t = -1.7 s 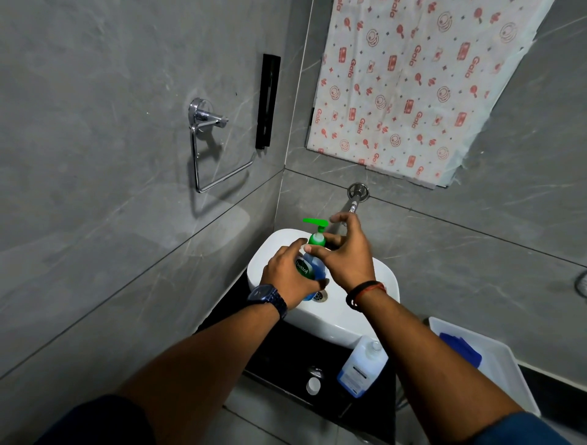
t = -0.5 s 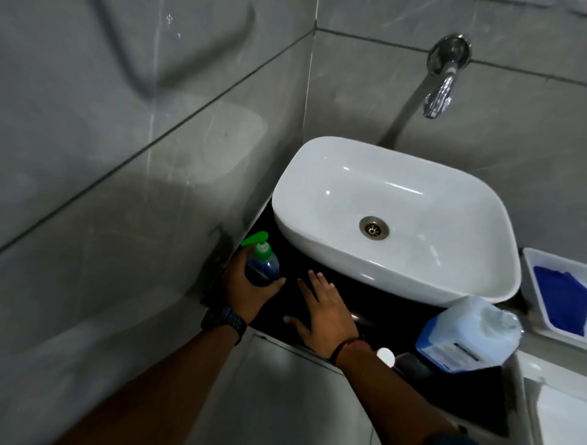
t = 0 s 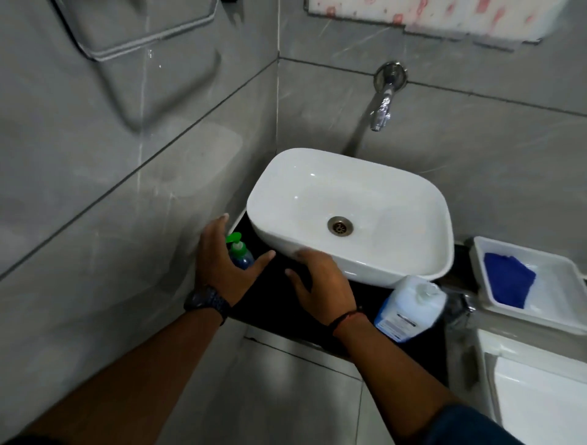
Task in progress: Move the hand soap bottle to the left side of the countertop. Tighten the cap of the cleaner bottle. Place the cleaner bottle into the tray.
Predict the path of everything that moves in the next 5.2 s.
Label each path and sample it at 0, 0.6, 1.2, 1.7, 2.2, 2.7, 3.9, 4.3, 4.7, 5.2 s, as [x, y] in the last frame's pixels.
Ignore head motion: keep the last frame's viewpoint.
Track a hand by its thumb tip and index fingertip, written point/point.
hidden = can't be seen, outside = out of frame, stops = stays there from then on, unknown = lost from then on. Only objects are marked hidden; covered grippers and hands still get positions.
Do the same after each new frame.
translucent cleaner bottle: [410, 310] [412, 309] [410, 303] [437, 292] [459, 280] [468, 280] [574, 219] outside [573, 263] [569, 266]
white bottle cap: [349, 334] [351, 333] [406, 269] [442, 257] [486, 243] [510, 240] outside outside outside outside
left hand: [273, 254]/[229, 216] [365, 350]/[359, 313] [423, 287]/[409, 263] [471, 270]/[482, 248] [466, 231]/[469, 214] [532, 262]/[512, 235] [574, 258]/[559, 217] [557, 271]/[537, 227] [514, 276]/[497, 237] [503, 282]/[489, 241]
right hand: [289, 272]/[298, 253] [413, 328]/[440, 287] [406, 320]/[428, 286] [442, 307]/[465, 270] [464, 298]/[490, 254] [474, 295]/[497, 251] outside outside [565, 261]/outside [518, 274]/[535, 287]

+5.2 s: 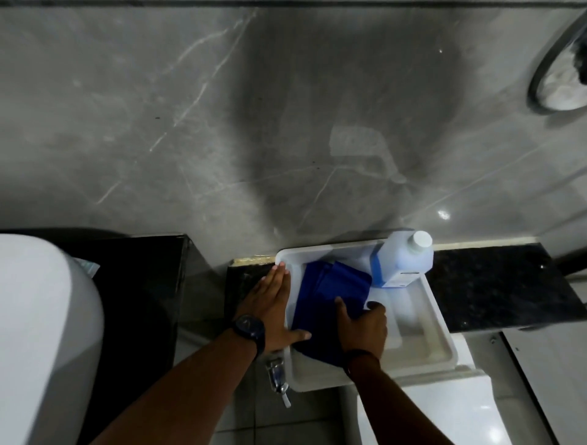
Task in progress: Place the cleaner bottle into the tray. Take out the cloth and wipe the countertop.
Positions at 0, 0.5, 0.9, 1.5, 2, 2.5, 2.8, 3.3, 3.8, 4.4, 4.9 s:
blue cloth: [328, 307] [328, 304] outside outside outside outside outside outside outside outside outside
left hand: [312, 330]/[286, 262] [302, 348]/[285, 271] outside outside outside outside outside outside outside outside outside
right hand: [338, 299]/[368, 304] [330, 298]/[339, 283] [247, 419]/[271, 393] outside outside outside outside outside outside outside outside

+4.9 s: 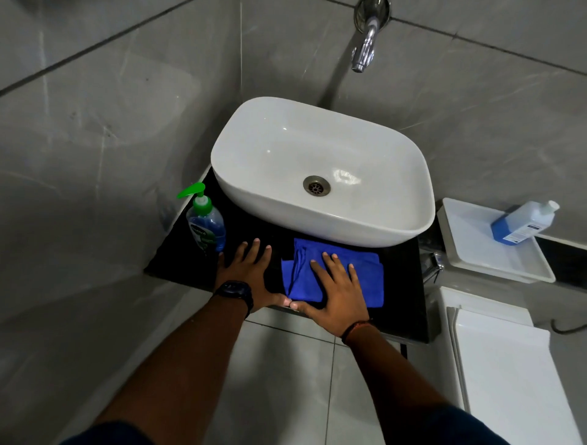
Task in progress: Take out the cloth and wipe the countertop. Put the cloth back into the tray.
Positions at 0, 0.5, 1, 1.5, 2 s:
blue cloth: [334, 273] [330, 279] [475, 276] [494, 192] [473, 237]
left hand: [291, 300]/[269, 244] [289, 300]/[269, 243] [451, 282]/[432, 259] [480, 234]/[462, 216] [478, 255]/[463, 222]
right hand: [296, 298]/[315, 261] [312, 300]/[311, 281] [500, 244]/[494, 253] [506, 208]/[504, 201] [481, 261]/[473, 243]

